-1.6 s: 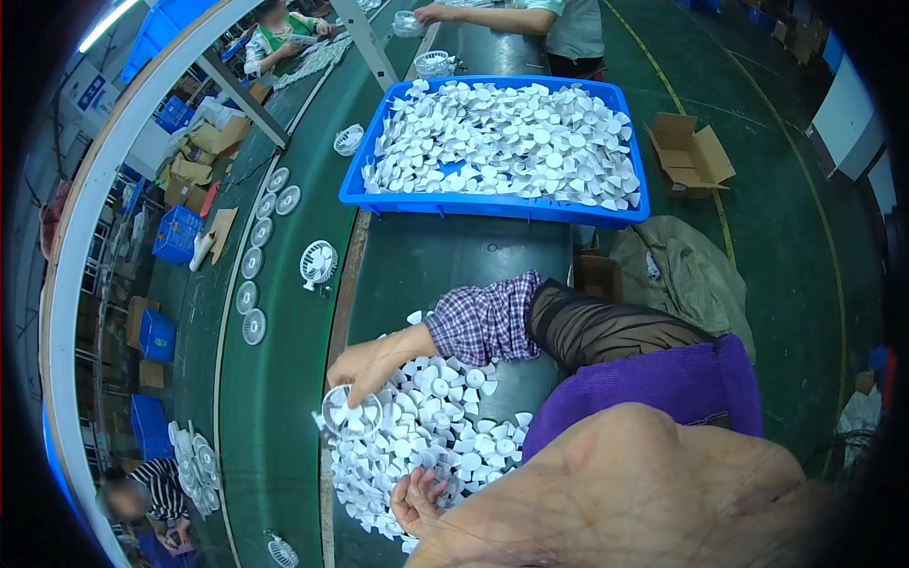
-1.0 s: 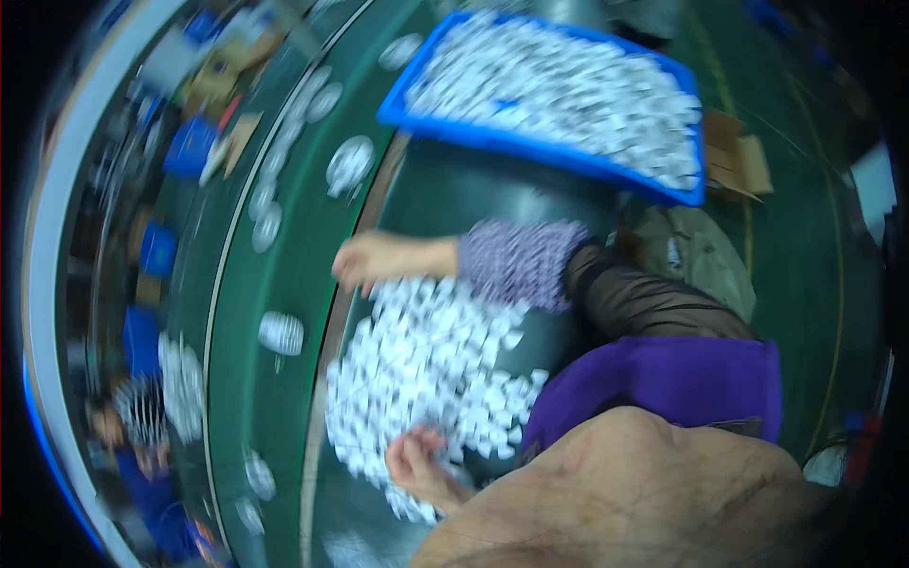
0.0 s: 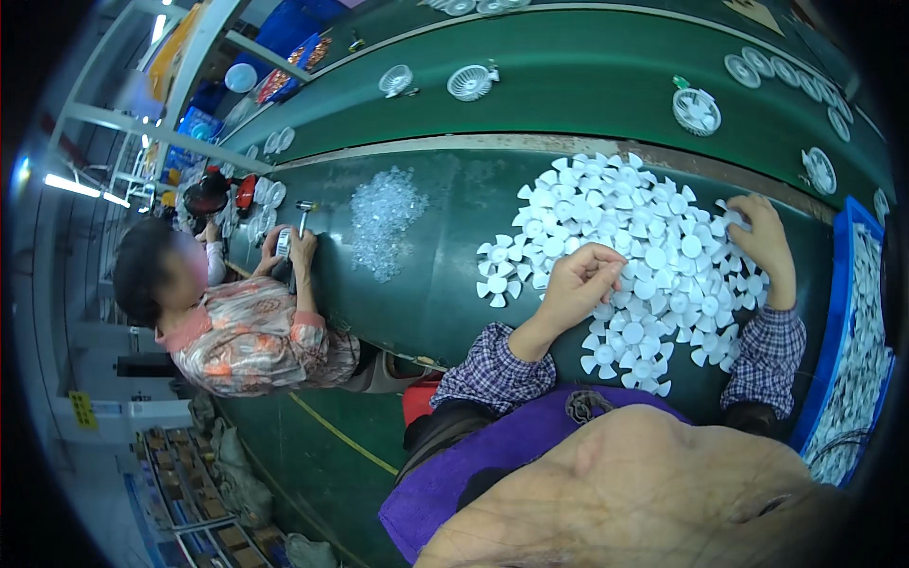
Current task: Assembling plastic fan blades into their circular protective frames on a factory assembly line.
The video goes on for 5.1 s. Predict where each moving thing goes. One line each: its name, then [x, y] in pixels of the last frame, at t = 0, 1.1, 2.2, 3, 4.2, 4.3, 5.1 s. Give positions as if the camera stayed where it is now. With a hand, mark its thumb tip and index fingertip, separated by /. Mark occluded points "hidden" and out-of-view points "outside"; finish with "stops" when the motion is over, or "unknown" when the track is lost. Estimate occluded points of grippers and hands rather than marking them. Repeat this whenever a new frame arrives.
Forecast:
white circular fan frame: [470, 82] [470, 82] [521, 178] [632, 233] [629, 262] [626, 263] [781, 144]
white plastic fan blade: [733, 222] [738, 191] [737, 190] [647, 242] [632, 258] [631, 258] hidden
left hand: [616, 269]/[621, 262] [494, 103]/[490, 105] [529, 186]/[526, 174] [633, 247]/[620, 218] [630, 264]/[619, 236] [631, 262]/[619, 235] [595, 242]/[595, 236]
right hand: [740, 229]/[736, 205] [740, 201]/[748, 186] [737, 201]/[746, 187] [648, 258]/[656, 231] [641, 265]/[644, 231] [641, 263]/[643, 230] [737, 246]/[737, 221]

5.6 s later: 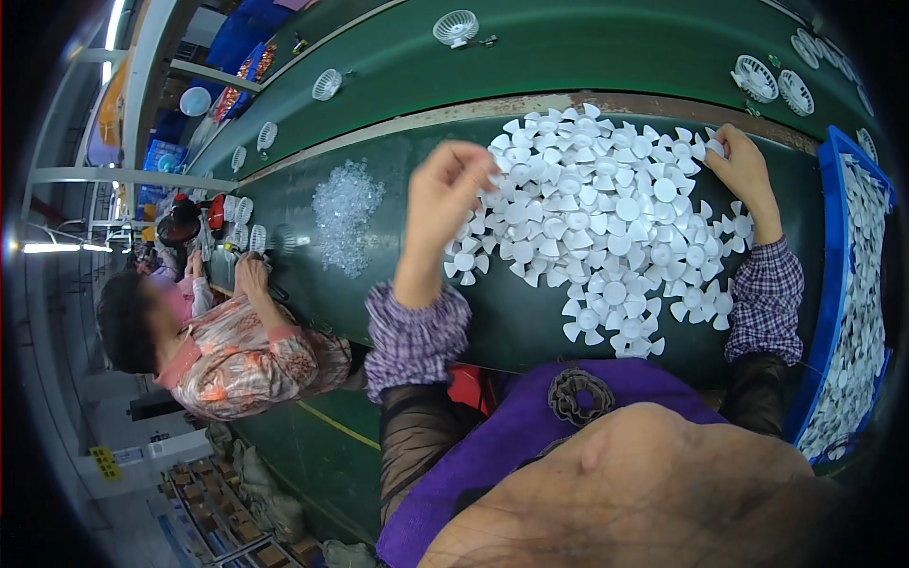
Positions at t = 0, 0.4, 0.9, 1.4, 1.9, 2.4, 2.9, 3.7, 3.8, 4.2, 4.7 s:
white circular fan frame: [456, 27] [456, 27] [481, 22] [465, 91] [565, 181] [590, 202] [586, 213] [730, 33] stops
white plastic fan blade: [714, 146] [696, 138] [689, 139] [705, 138] [643, 168] [609, 203] [604, 206] hidden hidden hidden hidden
white plastic fan blade: hidden hidden hidden hidden hidden hidden hidden hidden hidden [681, 159] [712, 124]
left hand: [488, 158]/[487, 155] [435, 43]/[436, 48] [458, 34]/[461, 38] [426, 101]/[439, 91] [560, 204]/[556, 158] [611, 216]/[594, 181] [599, 216]/[584, 182] [527, 188]/[515, 172] [529, 191]/[523, 183] [551, 197]/[547, 196] [554, 200]/[550, 198]
right hand: [714, 152]/[723, 143] [697, 152]/[705, 127] [691, 155]/[699, 138] [704, 146]/[711, 129] [662, 182]/[663, 147] [626, 223]/[618, 186] [633, 217]/[634, 177] [711, 116]/[707, 101] [703, 133]/[695, 112] [688, 164]/[681, 151] [728, 141]/[731, 135]

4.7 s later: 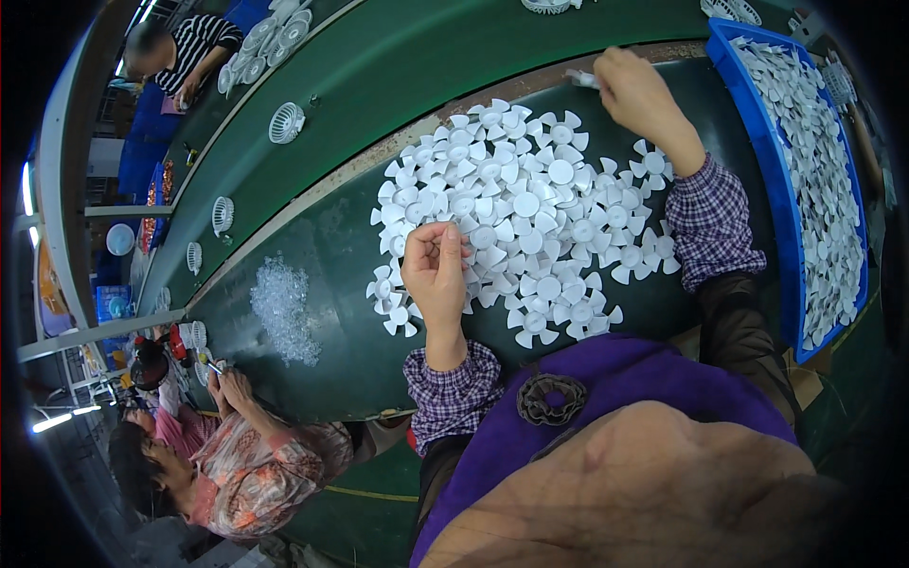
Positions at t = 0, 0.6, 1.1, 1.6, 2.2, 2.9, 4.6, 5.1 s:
white circular fan frame: [287, 122] [287, 122] [287, 122] [287, 122] [294, 142] [436, 219] [550, 19] [550, 19]
white plastic fan blade: [584, 78] [581, 100] [578, 100] [573, 105] [571, 103] [533, 105] hidden hidden
white plastic fan blade: hidden hidden hidden hidden hidden hidden [649, 162] [625, 136]
left hand: [451, 230]/[448, 229] [455, 230]/[452, 227] [348, 176]/[348, 175] [311, 108]/[312, 123] [296, 137]/[312, 123] [462, 218]/[444, 175] [465, 229]/[460, 220] [480, 233]/[477, 225]
right hand: [606, 86]/[607, 80] [592, 109]/[583, 83] [584, 107]/[587, 89] [578, 112]/[580, 93] [578, 108]/[582, 92] [552, 123]/[546, 93] [618, 93]/[612, 79] [638, 147]/[632, 125]

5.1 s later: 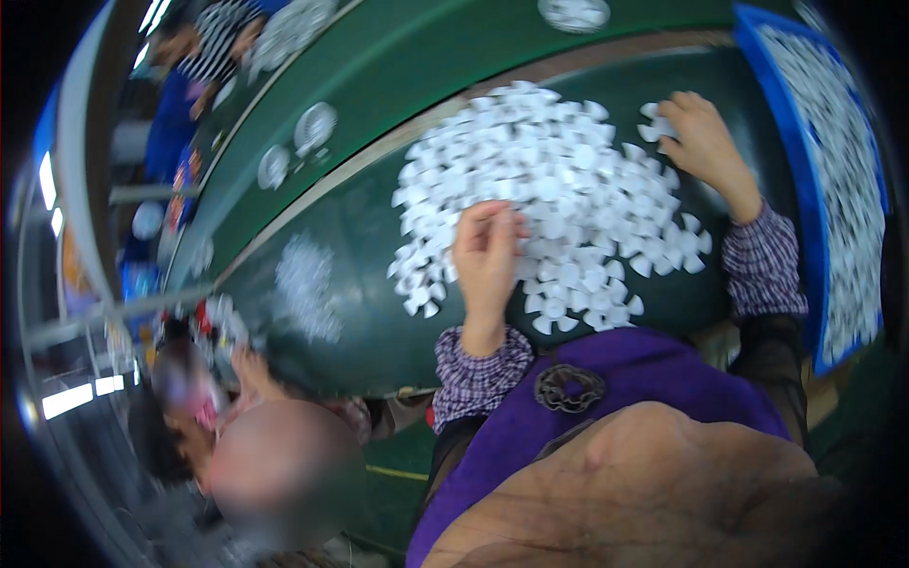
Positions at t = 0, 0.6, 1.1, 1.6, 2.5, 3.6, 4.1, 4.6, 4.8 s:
white circular fan frame: [314, 126] [314, 126] [327, 120] [346, 230] [503, 176] outside stops
white circular fan frame: [273, 166] [273, 166] [273, 166] [273, 166] [273, 166] [273, 166] [273, 166] [339, 99] [340, 124]
white plastic fan blade: [658, 124] [579, 89] [576, 92] [588, 79] [510, 176] hidden hidden hidden hidden
white plastic fan blade: hidden hidden hidden hidden hidden hidden [590, 96] [609, 94] [606, 97]
left hand: [506, 215]/[504, 206] [346, 130]/[332, 129] [334, 134]/[333, 135] [372, 218]/[370, 198] [508, 188]/[493, 171] [474, 206]/[478, 198] [315, 145]/[317, 153] [339, 119]/[341, 117] [339, 131]/[354, 112]
right hand: [672, 136]/[665, 113] [592, 96]/[590, 78] [586, 98]/[585, 81] [600, 86]/[601, 68] [531, 204]/[517, 175] [579, 98]/[569, 80] [601, 96]/[614, 87] [619, 96]/[611, 73] [616, 105]/[608, 81]

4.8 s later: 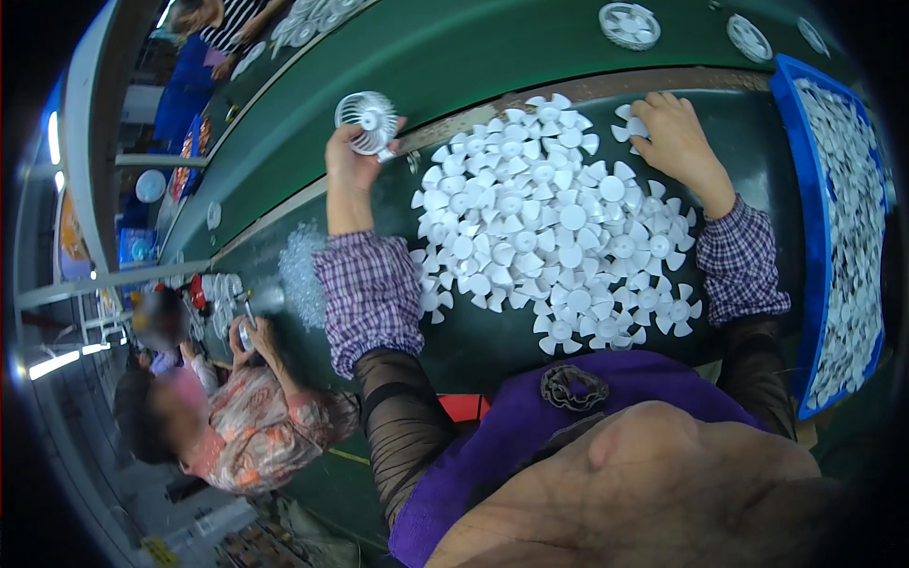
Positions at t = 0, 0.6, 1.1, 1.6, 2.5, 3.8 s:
white circular fan frame: [365, 122] [551, 173] [560, 208] [588, 54] [739, 44] [739, 44]
white plastic fan blade: [632, 126] [561, 171] [565, 205] hidden hidden hidden
white plastic fan blade: hidden hidden hidden hidden [591, 113] [653, 128]
left hand: [359, 125]/[376, 107] [552, 207]/[549, 152] [564, 213]/[545, 174] [427, 218]/[418, 196] [380, 246]/[381, 244] [377, 245]/[377, 243]
right hand: [641, 136]/[636, 111] [569, 191]/[565, 159] [587, 211]/[575, 164] [638, 72]/[633, 54] [611, 104]/[610, 95] [651, 140]/[655, 123]

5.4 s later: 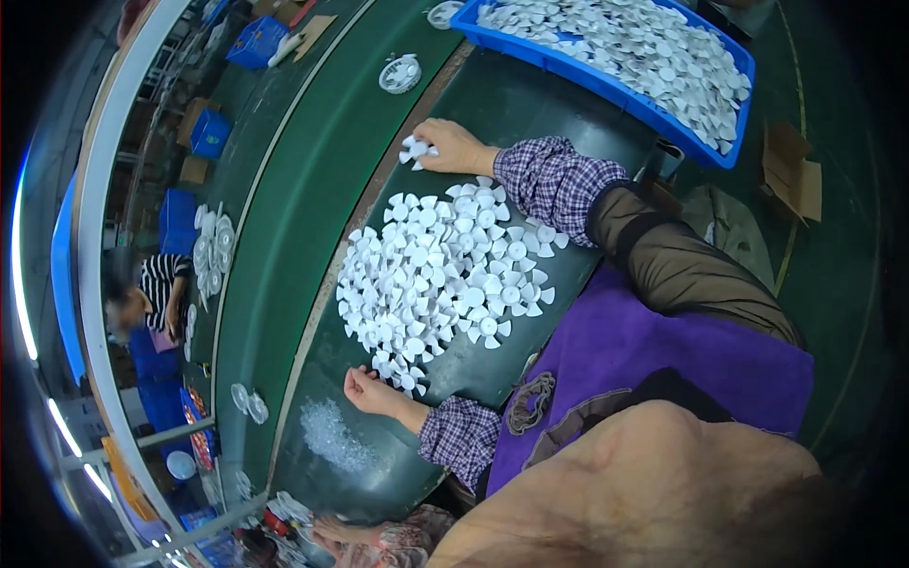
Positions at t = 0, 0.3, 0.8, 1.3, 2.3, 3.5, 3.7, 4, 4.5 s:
handful of white fan blades: hidden hidden hidden hidden [634, 31] [601, 22] [606, 9] [517, 18] [414, 269]
right hand: [422, 160]/[419, 140] [630, 34]/[640, 11] [672, 24]/[692, 24] [597, 12]/outside [630, 40]/[631, 9] [598, 34]/[594, 0] [603, 5]/outside [525, 33]/[516, 4] [444, 278]/[381, 254]

